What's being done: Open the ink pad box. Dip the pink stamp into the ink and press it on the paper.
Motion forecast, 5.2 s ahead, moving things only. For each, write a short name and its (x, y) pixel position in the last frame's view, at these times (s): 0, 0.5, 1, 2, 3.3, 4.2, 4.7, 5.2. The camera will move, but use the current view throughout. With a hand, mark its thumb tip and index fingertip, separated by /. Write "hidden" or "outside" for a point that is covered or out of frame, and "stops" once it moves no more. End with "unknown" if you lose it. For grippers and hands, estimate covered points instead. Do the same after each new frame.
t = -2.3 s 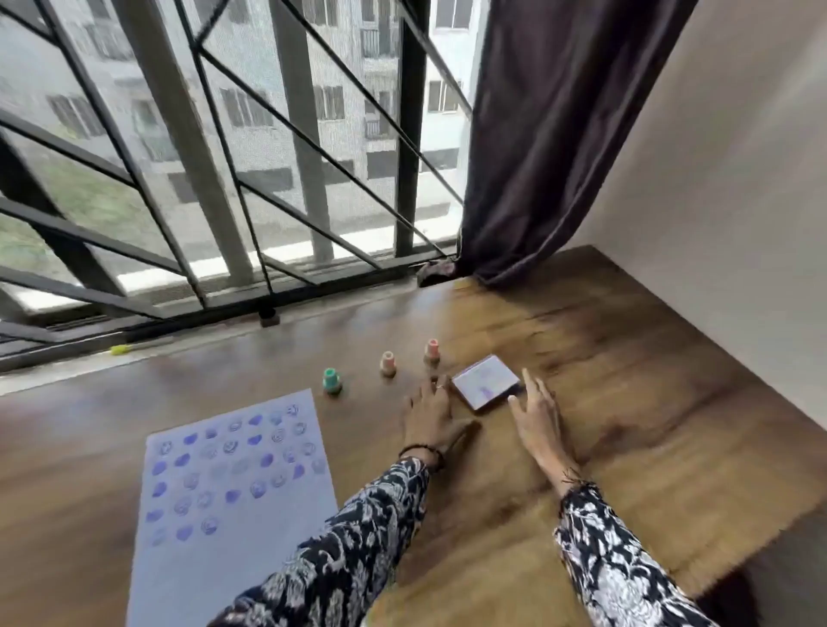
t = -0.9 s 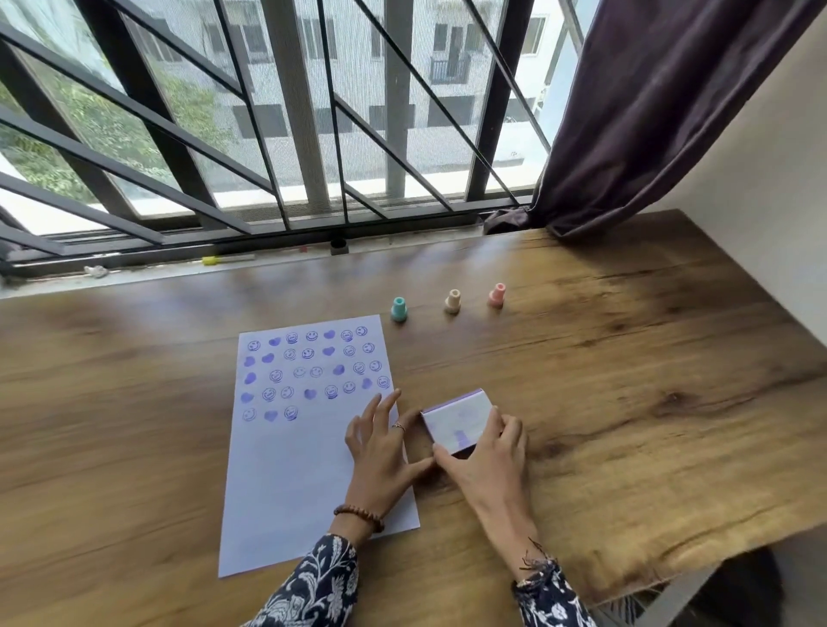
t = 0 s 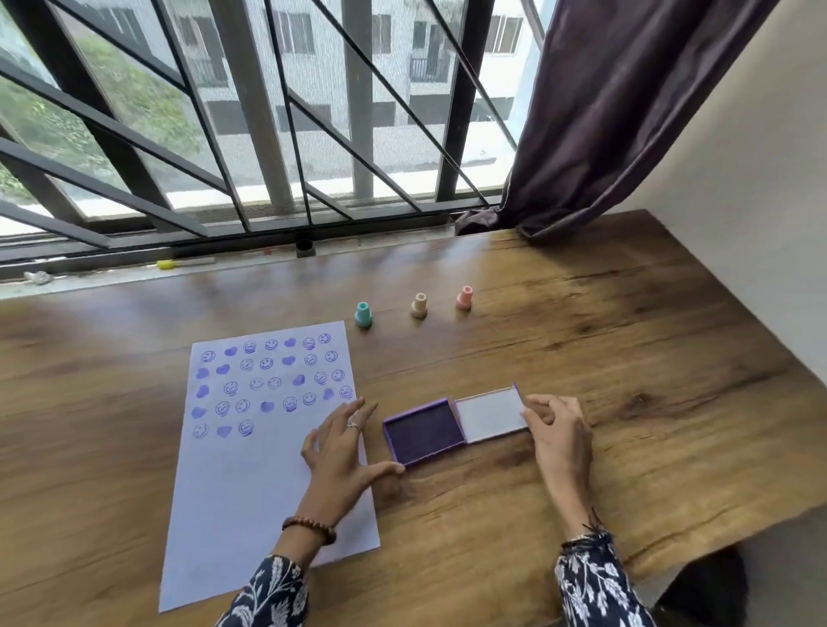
pink stamp: (465, 297) (466, 293) (464, 324) (435, 439) (260, 436) (258, 415) (287, 403) (432, 396)
yellow smiley stamp cap: hidden hidden (453, 330) (388, 386) stops
left hand: (405, 460)/(379, 401) (447, 314)/(452, 311) (460, 334)/(463, 327) (407, 467)/(389, 406) (194, 486)/(178, 404) (198, 480)/(195, 414) (196, 471)/(191, 411) (379, 394)/(382, 376)
right hand: (525, 410)/(524, 402) (461, 292)/(457, 279) (467, 320)/(464, 311) (428, 435)/(438, 438) (259, 433)/(251, 437) (268, 408)/(263, 424) (281, 401)/(282, 403) (442, 395)/(431, 397)

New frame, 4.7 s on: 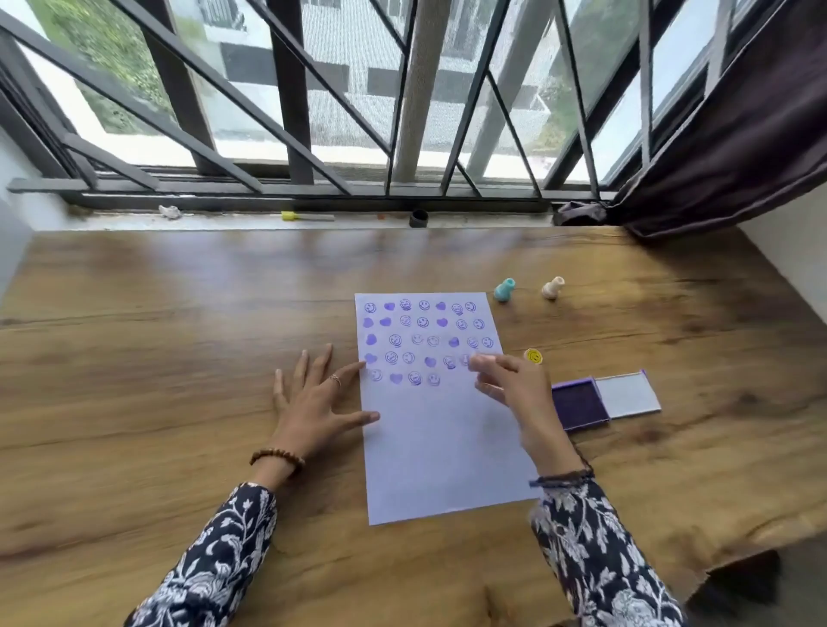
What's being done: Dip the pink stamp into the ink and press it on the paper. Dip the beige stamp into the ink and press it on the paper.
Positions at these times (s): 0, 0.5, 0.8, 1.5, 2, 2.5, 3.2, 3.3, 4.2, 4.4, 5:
pink stamp: (478, 362) (597, 371) (603, 370) (587, 343) (598, 293) (592, 295) (602, 285) stops
beige stamp: (553, 287) (553, 287) (553, 287) (553, 287) (553, 287) (553, 287) (626, 328) (631, 344) (621, 394) (620, 393) (577, 396)
yellow smiley stamp cap: (532, 357) (532, 357) (538, 353) (583, 342) hidden hidden hidden hidden hidden hidden hidden
beige stamp cap: hidden hidden hidden hidden hidden hidden (611, 329) (615, 345) (543, 392) (544, 396) (512, 398)
left hand: (377, 414)/(363, 360) (542, 365)/(539, 349) (547, 357)/(541, 348) (586, 341)/(589, 335) (550, 319)/(539, 308) (550, 306)/(545, 294) (604, 336)/(600, 327) (615, 350)/(611, 339) (545, 393)/(545, 389) (542, 400)/(550, 397) (513, 403)/(513, 397)
right hand: (471, 360)/(470, 361) (613, 372)/(615, 372) (618, 371)/(616, 368) (610, 351)/(615, 332) (612, 287)/(609, 278) (593, 293)/(598, 279) (640, 332)/(628, 324) (635, 348)/(628, 344) (620, 389)/(629, 394) (611, 387)/(619, 393) (571, 388)/(579, 390)

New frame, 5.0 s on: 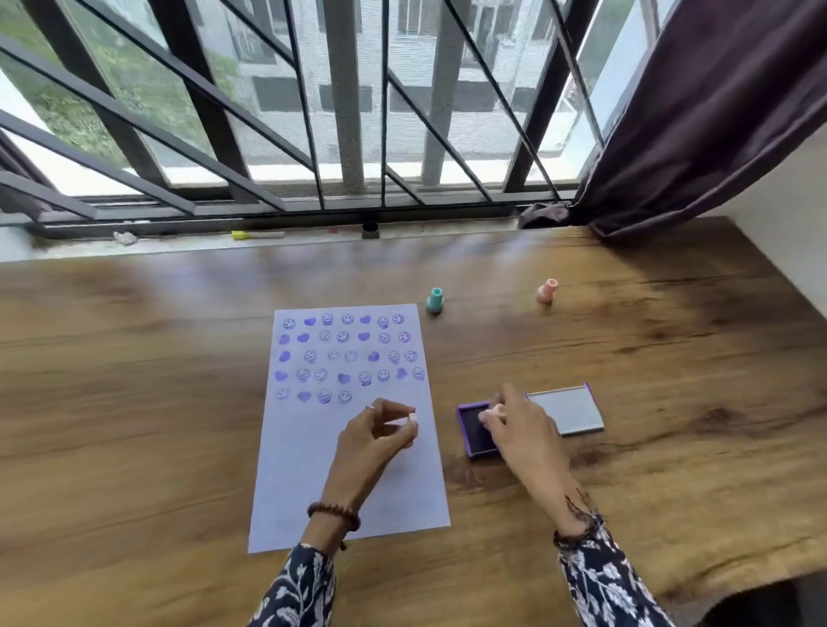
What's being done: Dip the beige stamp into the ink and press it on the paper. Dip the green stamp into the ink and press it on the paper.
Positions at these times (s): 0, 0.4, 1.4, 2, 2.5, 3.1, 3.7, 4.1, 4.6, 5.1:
beige stamp: (492, 414) (362, 392) (378, 380) (404, 413) (485, 390) (503, 310) (500, 292) stops
green stamp: (435, 300) (435, 300) (435, 300) (435, 300) (435, 300) (435, 300) (435, 300) (439, 306) (485, 367) (494, 412)
beige stamp cap: (411, 418) (274, 422) (267, 426) (385, 415) (471, 393) hidden hidden hidden hidden hidden
green stamp cap: hidden hidden hidden hidden hidden hidden hidden hidden (466, 357) (452, 391)
left hand: (413, 423)/(413, 416) (271, 424)/(273, 419) (268, 429)/(271, 419) (381, 418)/(392, 405) (471, 399)/(476, 384) (494, 324)/(502, 312) (416, 311)/(419, 312) (429, 308)/(432, 307) (468, 368)/(470, 353) (453, 395)/(457, 387)
right hand: (487, 405)/(497, 408) (357, 388)/(365, 390) (365, 375)/(373, 376) (396, 414)/(403, 403) (486, 385)/(488, 379) (500, 312)/(505, 303) (476, 321)/(474, 312) (436, 315)/(436, 300) (500, 359)/(482, 373) (498, 413)/(495, 406)

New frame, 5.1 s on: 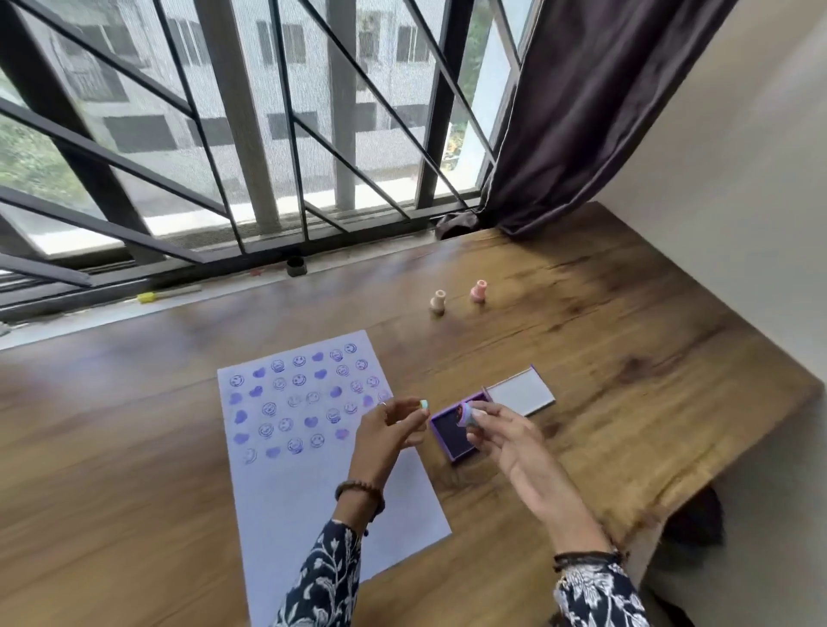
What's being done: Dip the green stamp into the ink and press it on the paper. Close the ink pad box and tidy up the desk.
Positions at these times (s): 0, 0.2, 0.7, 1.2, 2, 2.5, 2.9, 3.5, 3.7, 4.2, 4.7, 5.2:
green stamp: (468, 414) (490, 391) (463, 427) (368, 422) (363, 422) (372, 432) (400, 416) (457, 382) (451, 369) (400, 321) (383, 312) (383, 312)
green stamp cap: (424, 405) (425, 413) (401, 419) (232, 468) (229, 475) (299, 453) (382, 424) (442, 390) (440, 376) hidden hidden hidden
left hand: (425, 408)/(427, 400) (426, 415)/(427, 409) (401, 422)/(403, 417) (224, 462)/(230, 459) (223, 469)/(229, 466) (289, 457)/(300, 446) (381, 428)/(387, 416) (442, 395)/(446, 386) (444, 388)/(440, 377) (403, 335)/(392, 326) (380, 329)/(358, 311) (485, 471)/(434, 389)
right hand: (471, 413)/(468, 408) (483, 391)/(481, 384) (453, 429)/(456, 420) (361, 422)/(366, 413) (362, 419)/(363, 409) (375, 437)/(367, 419) (405, 426)/(400, 402) (460, 393)/(456, 371) (453, 375)/(448, 351) (413, 334)/(403, 318) (408, 322)/(401, 312) (542, 403)/(540, 392)

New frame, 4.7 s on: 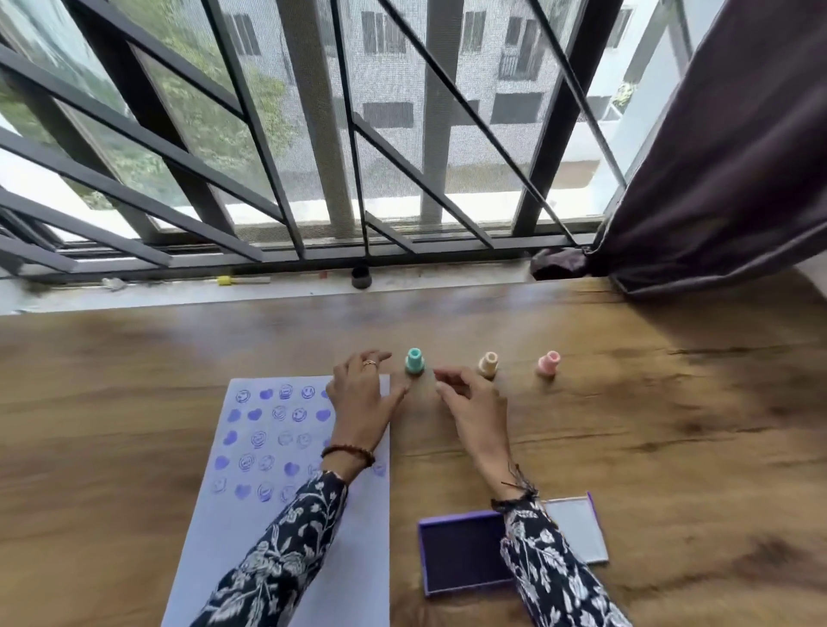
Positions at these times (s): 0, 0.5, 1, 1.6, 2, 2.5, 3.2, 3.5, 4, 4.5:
purple ink pad tray: (464, 552) (464, 552) (456, 554) (451, 537) (447, 540) (458, 539) (461, 538) (465, 539) (467, 546) (561, 473)
white ink pad lid: (575, 529) (550, 524) (539, 516) (480, 549) (483, 531) (471, 564) (461, 537) (467, 540) (464, 532) (560, 467)
left hand: (405, 380)/(388, 351) outside/(425, 494) (437, 597)/(397, 494) (422, 577)/(402, 500) (405, 531)/(412, 527) (402, 530)/(412, 526) (399, 532)/(415, 524) (397, 530)/(413, 523) (412, 550)/(404, 552) (539, 502)/(516, 473)
right hand: (436, 384)/(432, 370) (585, 560)/(586, 542) (584, 542)/(585, 527) outside (452, 577)/(489, 518) (432, 611)/(484, 534) (428, 584)/(472, 505) (436, 587)/(477, 510) (463, 552)/(498, 502) (598, 483)/(598, 472)

